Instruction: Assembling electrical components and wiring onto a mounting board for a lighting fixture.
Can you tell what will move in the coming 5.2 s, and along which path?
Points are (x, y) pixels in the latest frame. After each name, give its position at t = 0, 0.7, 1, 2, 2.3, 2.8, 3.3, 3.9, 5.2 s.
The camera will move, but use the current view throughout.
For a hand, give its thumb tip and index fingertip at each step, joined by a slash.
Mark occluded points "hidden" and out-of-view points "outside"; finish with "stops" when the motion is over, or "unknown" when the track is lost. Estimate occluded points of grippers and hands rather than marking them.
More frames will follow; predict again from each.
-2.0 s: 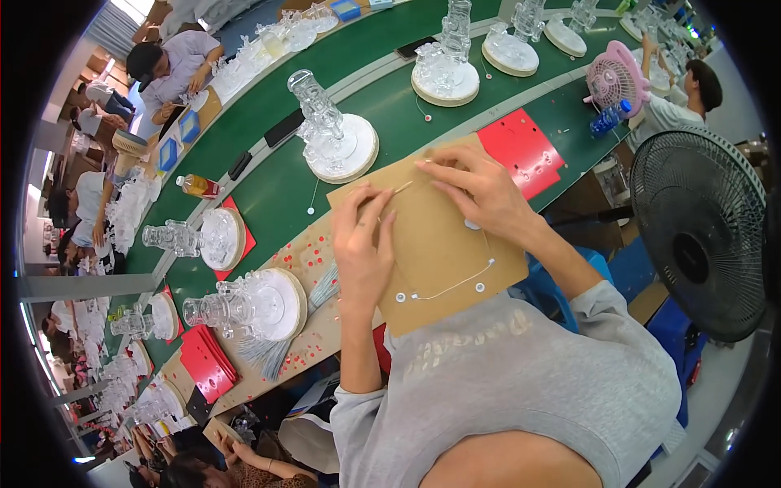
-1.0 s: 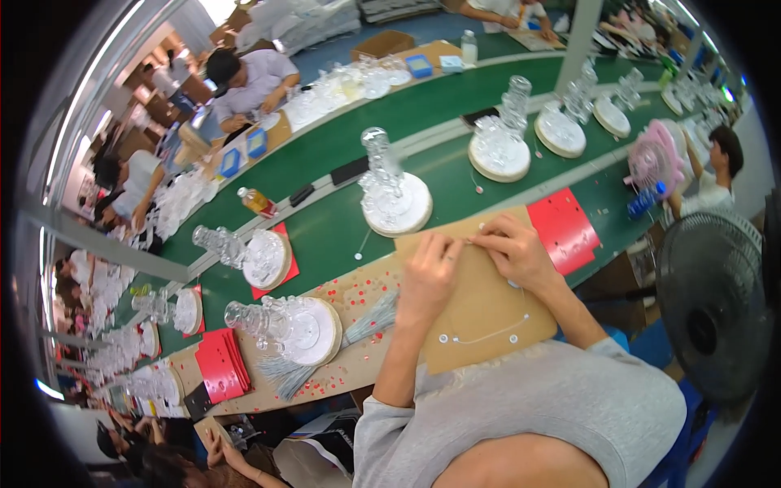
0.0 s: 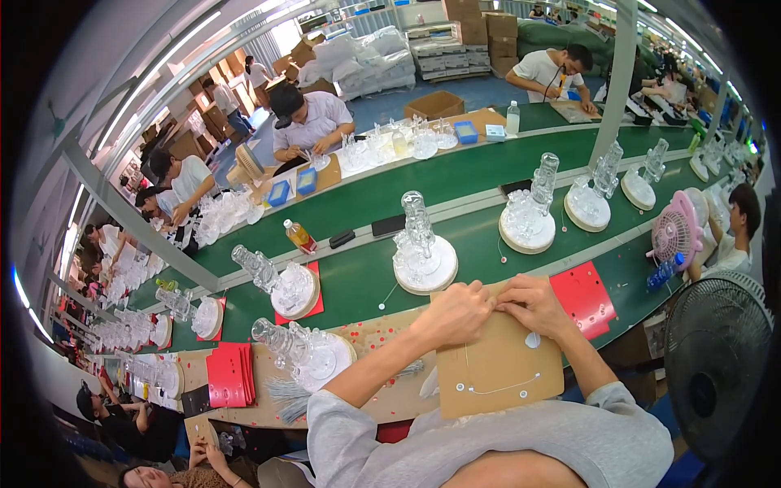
tan and red mounting board: (498, 351) (500, 349) (502, 346) (500, 347) (501, 349) (494, 353) (490, 350) (493, 352) (541, 266)
thin silver tie wire: (495, 301) (510, 301) (491, 294) (491, 301) (484, 304) (501, 304) (517, 304) (527, 318) (528, 217)
left hand: (476, 316)/(480, 305) (488, 320)/(482, 307) (483, 314)/(481, 303) (473, 312)/(491, 294) (467, 319)/(484, 298) (468, 326)/(475, 302) (465, 331)/(476, 306) (470, 328)/(485, 302) (413, 215)/(362, 202)
right hand: (502, 306)/(502, 300) (491, 299)/(490, 297) (493, 299)/(495, 294) (496, 305)/(495, 300) (496, 310)/(490, 303) (487, 309)/(485, 293) (485, 304)/(468, 273) (497, 306)/(493, 281) (527, 250)/(533, 239)

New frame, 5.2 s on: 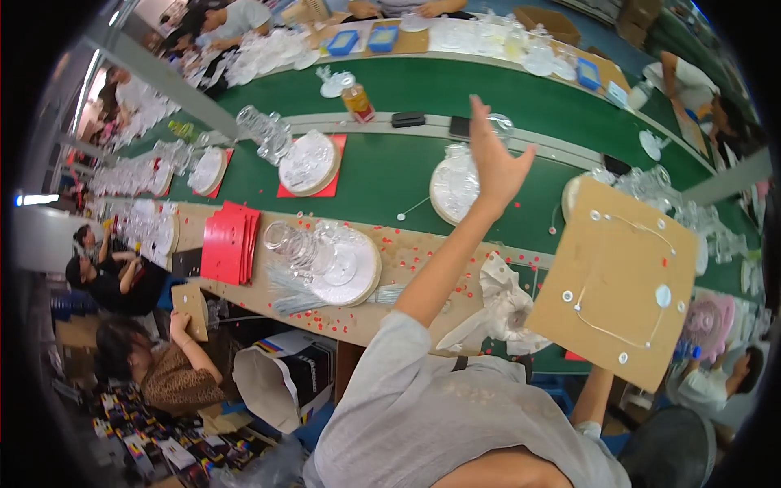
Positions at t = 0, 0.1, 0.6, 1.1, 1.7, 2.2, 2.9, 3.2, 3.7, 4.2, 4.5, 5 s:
tan and red mounting board: (616, 281) (629, 287) (583, 238) (539, 189) (501, 195) (485, 195) (524, 211) (530, 220) (503, 244) stops
clear ornament lamp with round white base: hidden hidden (634, 258) (597, 210) (542, 181) (517, 168) (536, 178) (539, 189) (537, 223) stops
clear ornament lamp with round white base: (461, 181) (477, 170) (474, 171) (462, 163) (434, 165) (434, 165) (428, 179) stops
clear ornament lamp with round white base: (578, 193) (578, 193) (578, 193) (578, 193) (578, 193) (578, 193) (618, 213) (664, 241) (635, 426) (472, 330) (447, 321) (569, 381)
thin silver tie wire: (637, 227) (654, 235) hidden hidden hidden hidden hidden hidden hidden hidden hidden hidden
left hand: (543, 149)/(492, 98) (536, 142)/(499, 98) (505, 133)/(485, 114) (428, 127)/(403, 110) (426, 123)/(410, 104) (433, 124)/(413, 100) (559, 143)/(538, 114) (554, 142)/(534, 118) (477, 199)/(469, 175) (420, 311)/(419, 285) (391, 296)/(383, 266) (499, 296)/(483, 260)
right hand: (617, 258)/(626, 249) (621, 296)/(630, 285) (612, 258)/(615, 239) (592, 213)/(589, 199) (522, 177)/(524, 169) (487, 174)/(487, 166) (633, 167)/(653, 173) (658, 173)/(684, 167) (719, 349)/(760, 292) (569, 324)/(562, 299) (518, 310)/(494, 303) (564, 377)/(574, 360)

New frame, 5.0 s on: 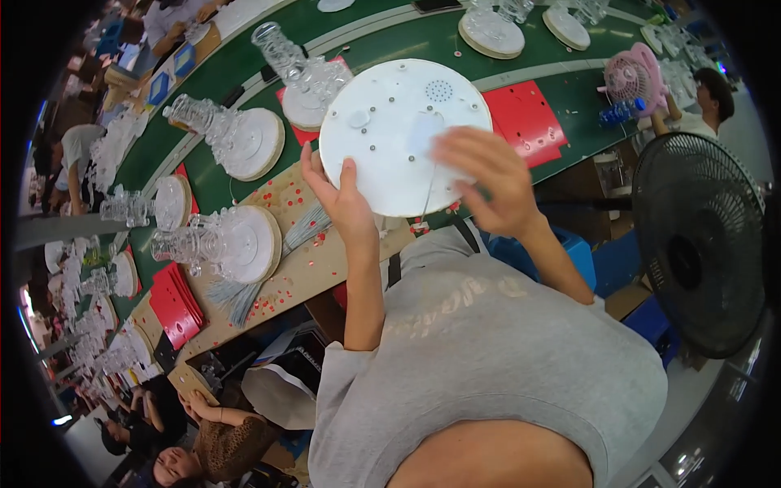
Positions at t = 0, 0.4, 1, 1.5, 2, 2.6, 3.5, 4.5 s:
clear ornament lamp with round white base: (405, 137) (427, 117) (419, 120) (417, 119) (401, 121) (408, 122) hidden hidden
tan and red mounting board: (527, 122) (527, 122) (527, 122) (527, 122) (525, 126) (607, 55) (408, 122) (417, 146)
left hand: (342, 157)/(313, 145) (403, 200)/(410, 199) (414, 193)/(430, 218) (385, 182)/(396, 206) (379, 181)/(382, 221) (391, 184)/(390, 223) (345, 203)/(383, 205) (370, 156)/(326, 121)
right hand: (467, 172)/(453, 145) (454, 168)/(442, 156) (441, 169)/(426, 149) (424, 190)/(411, 160) (509, 148)/(531, 136) (640, 98)/(635, 96) (499, 97)/(486, 92) (491, 173)/(478, 142)

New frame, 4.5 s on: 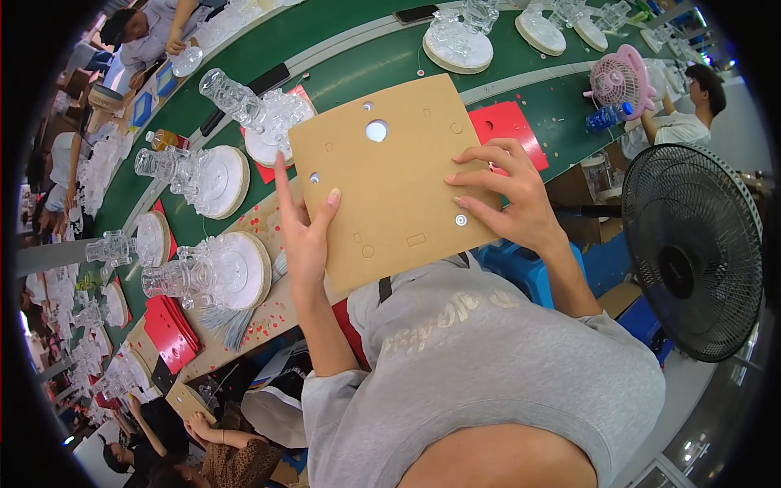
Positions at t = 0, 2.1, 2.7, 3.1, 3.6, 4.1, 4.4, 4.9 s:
tan and red mounting board: (390, 181) (418, 160) (414, 151) (416, 147) (416, 150) (410, 157) stops
thin silver tie wire: hidden hidden hidden hidden (606, 94) (576, 102) (583, 115) (583, 114)
left hand: (342, 196)/(297, 157) (416, 205)/(412, 165) (461, 218)/(428, 155) (445, 231)/(428, 167) (441, 226)/(432, 172) (445, 232)/(450, 178) (452, 233)/(456, 179) (455, 231)/(460, 178)
right hand: (469, 204)/(454, 175) (330, 217)/(333, 211) (408, 212)/(409, 199) (550, 147)/(543, 146) (647, 68)/(659, 56) (502, 156)/(483, 145) (502, 168)/(474, 156) (502, 171)/(478, 155)

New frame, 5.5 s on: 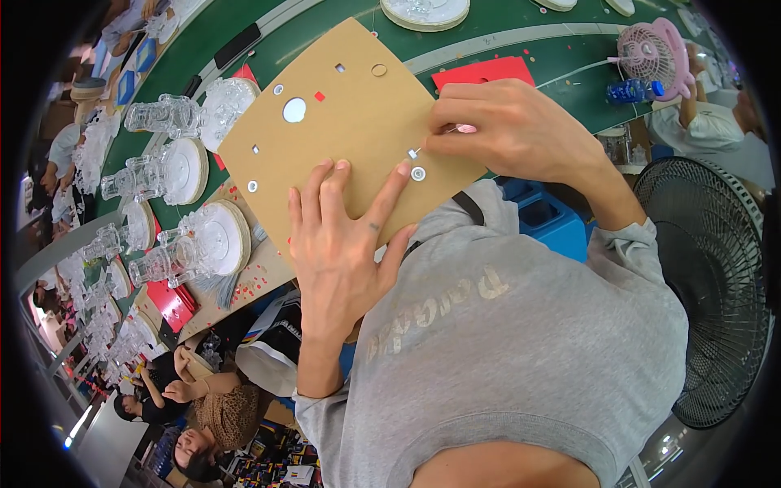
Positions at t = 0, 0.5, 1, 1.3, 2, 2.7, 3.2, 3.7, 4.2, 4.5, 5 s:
tan and red mounting board: (344, 144) (345, 136) (347, 137) (348, 134) (345, 132) (345, 148) (355, 134) (355, 134) (352, 142) (366, 147) (358, 150)
thin silver tie wire: (564, 76) (574, 96) (580, 113) (543, 81) (568, 98) (542, 109) (551, 121) (482, 140) (529, 136) (526, 154) (503, 135)
left hand: (402, 227)/(406, 168) (401, 226)/(403, 172) (390, 220)/(389, 173) (390, 218)/(389, 175) (370, 182)/(348, 156) (374, 172)/(357, 187) (327, 191)/(306, 208) (330, 197)/(315, 214) (299, 212)/(264, 166) (319, 223)/(291, 184) (319, 217)/(281, 160)
right hand: (460, 152)/(437, 136) (457, 161)/(434, 142) (439, 159)/(442, 149) (438, 154)/(439, 148) (423, 158)/(425, 150) (414, 214)/(407, 154) (435, 203)/(413, 141) (355, 205)/(349, 196) (352, 204)/(343, 202) (349, 218)/(344, 218) (363, 218)/(342, 211)

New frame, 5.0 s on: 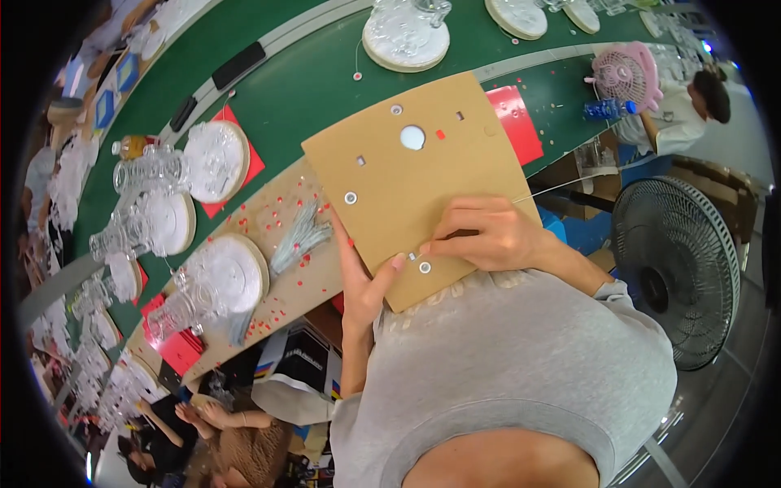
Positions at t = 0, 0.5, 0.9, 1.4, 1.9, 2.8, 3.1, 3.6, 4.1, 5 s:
tan and red mounting board: (421, 189) (420, 192) (421, 191) (425, 191) (426, 183) (409, 179) (420, 180) (421, 177) (416, 181) (418, 198)
thin silver tie wire: (555, 187) (550, 185) (553, 185) (554, 186) (568, 187) (565, 184) (541, 176) (520, 192) (524, 186) (538, 201)
left hand: (394, 252)/(334, 197) (403, 266)/(338, 201) (404, 262)/(333, 201) (407, 258)/(340, 197) (403, 271)/(357, 210) (388, 262)/(315, 208) (385, 254)/(356, 229) (373, 256)/(370, 259) (363, 264)/(365, 267) (374, 226)/(329, 187)
right hand: (443, 251)/(430, 247) (451, 261)/(432, 249) (457, 264)/(437, 247) (463, 259)/(438, 248) (448, 263)/(446, 251) (418, 258)/(409, 246) (419, 259)/(415, 249) (416, 261)/(418, 254) (419, 271)/(403, 257) (437, 278)/(413, 270)

